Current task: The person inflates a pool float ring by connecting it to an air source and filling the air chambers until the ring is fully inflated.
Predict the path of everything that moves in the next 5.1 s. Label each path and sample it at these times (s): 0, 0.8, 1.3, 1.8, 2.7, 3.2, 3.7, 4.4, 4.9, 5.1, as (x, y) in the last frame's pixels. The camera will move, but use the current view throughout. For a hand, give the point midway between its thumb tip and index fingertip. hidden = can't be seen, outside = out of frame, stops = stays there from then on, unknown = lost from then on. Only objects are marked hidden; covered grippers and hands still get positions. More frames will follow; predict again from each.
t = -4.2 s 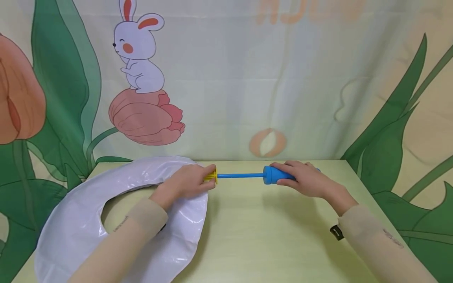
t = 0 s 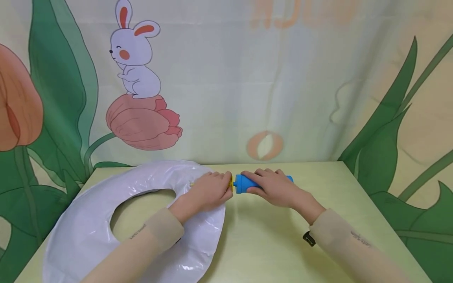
white inflatable pool ring: (148, 177) (139, 177) (144, 177) (145, 177) (139, 177) (147, 177) (141, 176) (137, 177) (148, 176) (149, 176)
blue hand pump with yellow nozzle: (248, 183) (270, 178) (255, 183) (250, 183) (266, 182) (246, 182) (251, 178) (262, 175) (244, 180) (244, 180)
left hand: (223, 181) (209, 178) (219, 180) (218, 181) (210, 181) (221, 181) (210, 178) (206, 178) (220, 179) (219, 180)
right hand: (239, 178) (263, 174) (246, 178) (243, 178) (259, 177) (237, 177) (244, 174) (257, 171) (236, 175) (237, 176)

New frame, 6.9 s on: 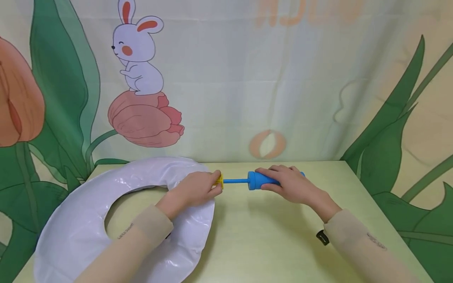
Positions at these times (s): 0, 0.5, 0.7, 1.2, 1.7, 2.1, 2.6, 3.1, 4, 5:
blue hand pump with yellow nozzle: (258, 180) (270, 177) (264, 178) (246, 183) (260, 179) (269, 177) (252, 180) (250, 179) (267, 177) (256, 177)
left hand: (213, 181) (207, 179) (210, 179) (223, 182) (207, 179) (207, 178) (219, 179) (221, 179) (210, 177) (211, 177)
right hand: (251, 176) (264, 174) (257, 174) (237, 178) (255, 175) (262, 174) (244, 175) (242, 175) (260, 173) (253, 175)

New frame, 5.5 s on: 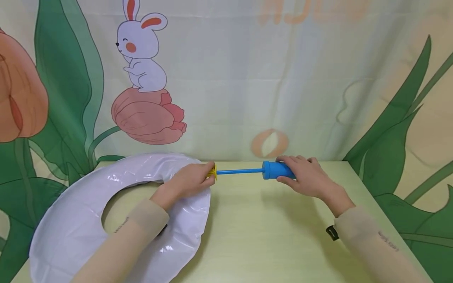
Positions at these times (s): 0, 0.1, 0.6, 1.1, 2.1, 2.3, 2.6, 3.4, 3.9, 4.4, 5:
white inflatable pool ring: (138, 169) (139, 169) (149, 168) (143, 169) (148, 168) (152, 168) (148, 167) (140, 169) (151, 168) (145, 167) (140, 166)
blue hand pump with yellow nozzle: (270, 170) (268, 171) (246, 174) (257, 174) (253, 171) (247, 172) (254, 172) (263, 171) (248, 173) (263, 171) (266, 171)
left hand: (208, 172) (210, 173) (222, 173) (213, 174) (220, 172) (224, 172) (217, 172) (213, 171) (224, 172) (214, 169) (213, 169)
right hand: (266, 167) (264, 168) (241, 170) (254, 171) (248, 168) (242, 168) (250, 168) (259, 167) (241, 169) (259, 167) (261, 167)

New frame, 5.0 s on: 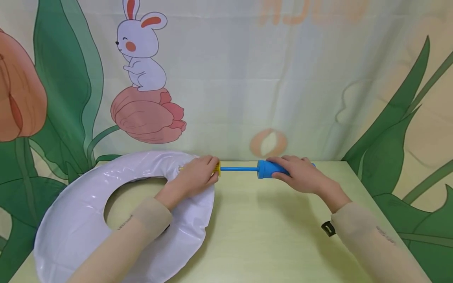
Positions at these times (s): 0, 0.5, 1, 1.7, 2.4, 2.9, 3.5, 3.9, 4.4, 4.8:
white inflatable pool ring: (140, 165) (151, 165) (146, 164) (141, 165) (153, 164) (143, 166) (139, 166) (147, 165) (145, 166) (138, 166)
blue hand pump with yellow nozzle: (265, 169) (248, 168) (260, 168) (267, 167) (246, 168) (263, 169) (267, 168) (251, 168) (255, 172) (270, 170)
left hand: (213, 168) (223, 167) (217, 166) (214, 167) (224, 167) (215, 168) (213, 168) (222, 169) (219, 172) (211, 171)
right hand: (261, 166) (241, 164) (255, 165) (262, 164) (240, 164) (260, 165) (263, 165) (244, 165) (250, 169) (266, 167)

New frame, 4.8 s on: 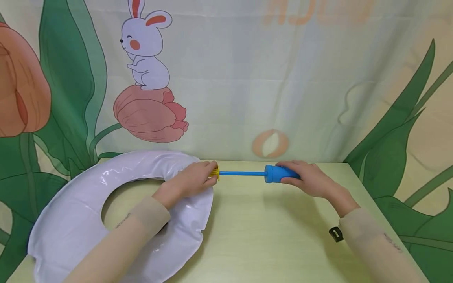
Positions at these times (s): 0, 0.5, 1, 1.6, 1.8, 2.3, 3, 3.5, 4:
white inflatable pool ring: (138, 165) (140, 164) (151, 163) (144, 165) (141, 164) (138, 164) (149, 164) (137, 165) (139, 165)
blue hand pump with yellow nozzle: (272, 174) (264, 171) (249, 172) (265, 174) (270, 172) (266, 172) (248, 172) (268, 170) (261, 169)
left hand: (211, 172) (216, 172) (226, 172) (218, 171) (214, 171) (214, 171) (222, 171) (211, 170) (215, 170)
right hand: (268, 170) (261, 168) (244, 168) (261, 169) (267, 168) (261, 167) (243, 167) (266, 166) (258, 164)

